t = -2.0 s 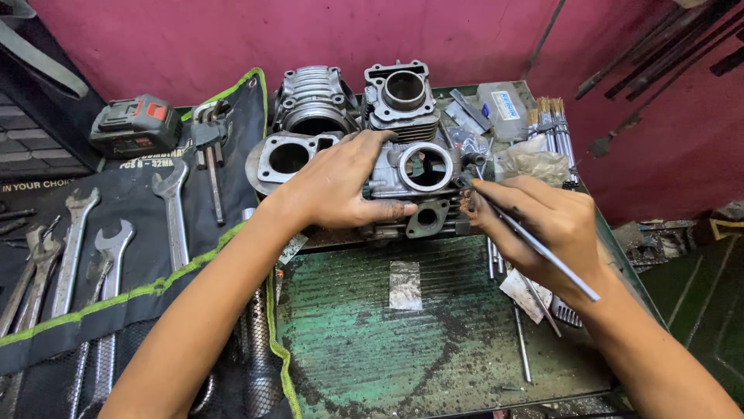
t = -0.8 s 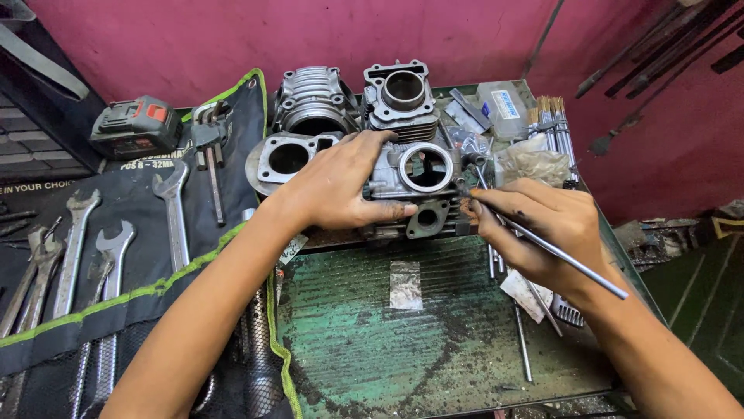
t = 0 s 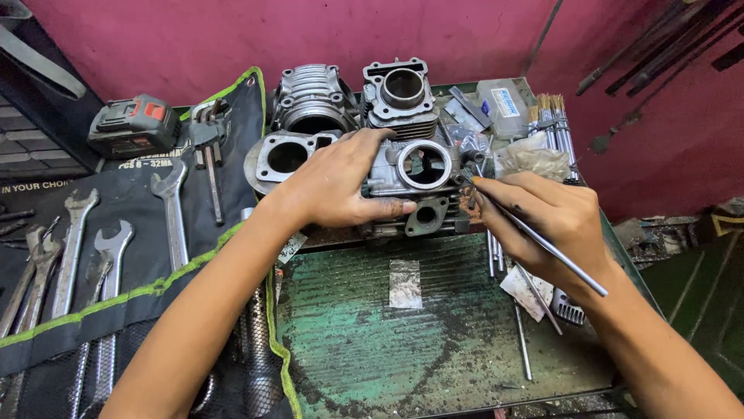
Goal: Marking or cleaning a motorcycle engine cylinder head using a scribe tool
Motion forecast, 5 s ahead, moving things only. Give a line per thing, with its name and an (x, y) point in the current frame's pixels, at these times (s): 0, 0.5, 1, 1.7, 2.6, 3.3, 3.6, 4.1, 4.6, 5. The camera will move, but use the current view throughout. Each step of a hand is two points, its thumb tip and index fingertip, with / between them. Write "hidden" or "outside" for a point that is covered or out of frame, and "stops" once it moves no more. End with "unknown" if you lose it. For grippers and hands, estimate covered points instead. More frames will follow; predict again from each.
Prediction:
thin brush with silver handle: (534, 234) (539, 249) (542, 228) (546, 230) (544, 196) (545, 199) (536, 220) (515, 230) (518, 233) (507, 239)
finned cylinder head with round opening and oval flange: (409, 184) (408, 184) (408, 182) (408, 182) (411, 182) (406, 174) stops
left hand: (412, 209)/(393, 134) (410, 209)/(393, 133) (407, 208)/(392, 134) (408, 209)/(392, 135) (410, 207)/(394, 133) (408, 193)/(384, 120) (406, 195)/(383, 124) (407, 190)/(375, 136) (409, 194)/(377, 137) (408, 197)/(375, 137)
right hand: (481, 195)/(476, 191) (472, 208)/(469, 204) (483, 191)/(481, 186) (477, 198)/(474, 196) (478, 166)/(472, 163) (487, 172)/(484, 169) (472, 188)/(468, 180) (459, 201)/(448, 194) (465, 200)/(450, 192) (460, 210)/(448, 204)

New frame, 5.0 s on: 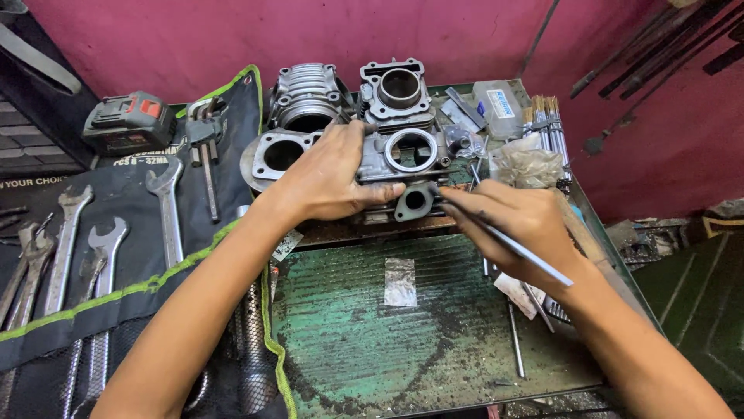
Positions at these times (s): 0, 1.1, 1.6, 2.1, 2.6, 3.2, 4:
thin brush with silver handle: (501, 236) (517, 218) (532, 232) (468, 280) (494, 274) (489, 245) (518, 228)
left hand: (403, 194)/(371, 135) (407, 211)/(376, 138) stops
right hand: (455, 207)/(443, 201) (452, 200)/(448, 200) (461, 199)/(457, 195) (425, 240)/(415, 234) (434, 242)/(420, 231) (430, 224)/(417, 224) (436, 216)/(433, 217)

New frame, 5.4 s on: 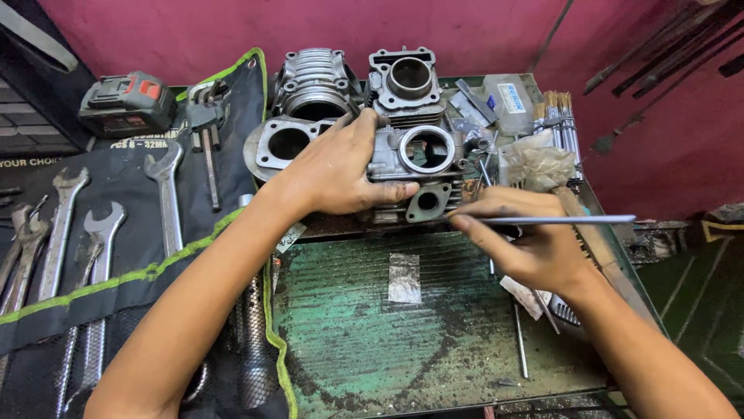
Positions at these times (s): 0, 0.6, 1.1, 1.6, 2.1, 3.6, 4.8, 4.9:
thin brush with silver handle: (538, 220) (545, 223) (538, 224) (529, 224) (547, 225) (531, 225) (562, 230) (560, 211)
left hand: (415, 195)/(384, 130) (416, 195)/(385, 130) (418, 193)/(385, 129) (416, 190)/(385, 129) (416, 193)/(384, 127) (410, 176)/(383, 117) stops
right hand: (455, 218)/(453, 223) (468, 195)/(463, 197) (461, 207)/(455, 208) (457, 196)/(447, 192) (471, 192)/(462, 189) (466, 188)/(463, 181) (477, 201)/(473, 192) (476, 190)/(470, 188)

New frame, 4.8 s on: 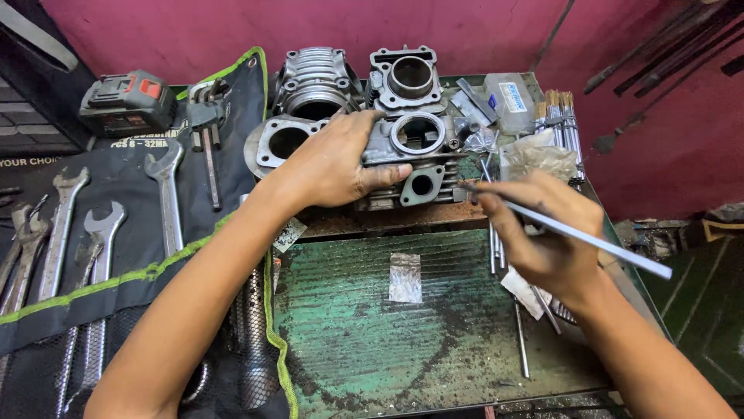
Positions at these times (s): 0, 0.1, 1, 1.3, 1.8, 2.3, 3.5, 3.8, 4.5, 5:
thin brush with silver handle: (564, 229) (562, 209) (543, 219) (542, 252) (545, 176) (550, 172) (556, 180) (545, 190) stops
right hand: (479, 200)/(475, 191) (478, 188)/(472, 186) (460, 195)/(456, 198) (479, 198)/(474, 196) (480, 173)/(484, 180) (486, 177)/(487, 187) (486, 180)/(477, 177) (479, 189)/(468, 183) (473, 189)/(465, 189) (478, 188)/(462, 186)

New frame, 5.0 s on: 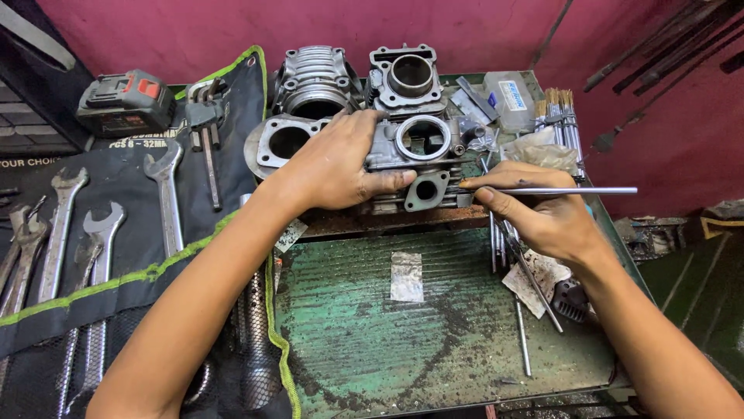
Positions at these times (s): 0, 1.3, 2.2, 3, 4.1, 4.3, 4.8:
thin brush with silver handle: (542, 191) (576, 186) (518, 217) (575, 172) (550, 179) (551, 189) (553, 183)
right hand: (480, 188)/(464, 186) (496, 184)/(500, 186) (489, 195)/(491, 200) (498, 164)/(503, 168) (480, 168)/(477, 167) stops

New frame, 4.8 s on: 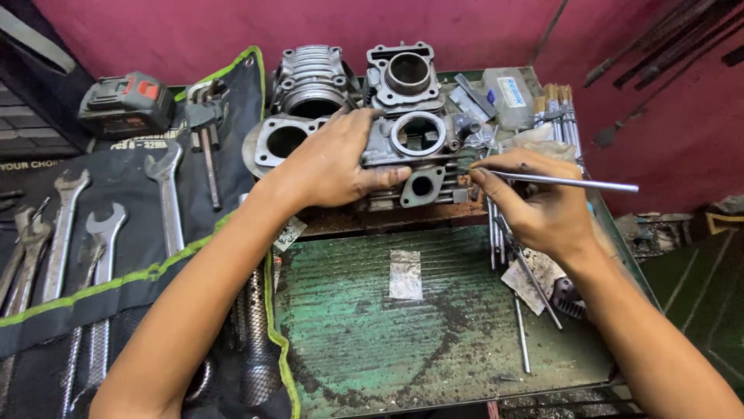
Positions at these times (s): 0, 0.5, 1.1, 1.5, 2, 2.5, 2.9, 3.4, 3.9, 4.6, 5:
thin brush with silver handle: (546, 179) (548, 182) (503, 226) (521, 240) (554, 225) (572, 184) (567, 172) (530, 235) (523, 256) (559, 239) (576, 233)
finned cylinder head with round opening and oval flange: (408, 161) (405, 161) (403, 157) (405, 150) (389, 146) (423, 207) (400, 180) (400, 176) (397, 171) stops
left hand: (405, 178)/(384, 118) (404, 179)/(379, 119) (408, 172)/(379, 113) (407, 173)/(408, 97) (395, 205)/(392, 97) (432, 263)/(432, 137) (409, 236)/(397, 137) (413, 251)/(397, 126) (410, 248)/(390, 132) (408, 234)/(384, 136) (407, 235)/(384, 138)
right hand: (474, 168)/(472, 168) (478, 169)/(478, 170) (449, 199)/(440, 191) (461, 207)/(457, 198) (494, 178)/(495, 174) (503, 147)/(504, 139) (489, 161)/(484, 158) (445, 214)/(442, 209) (464, 221)/(465, 210) (490, 185)/(492, 176) (494, 200)/(499, 185)

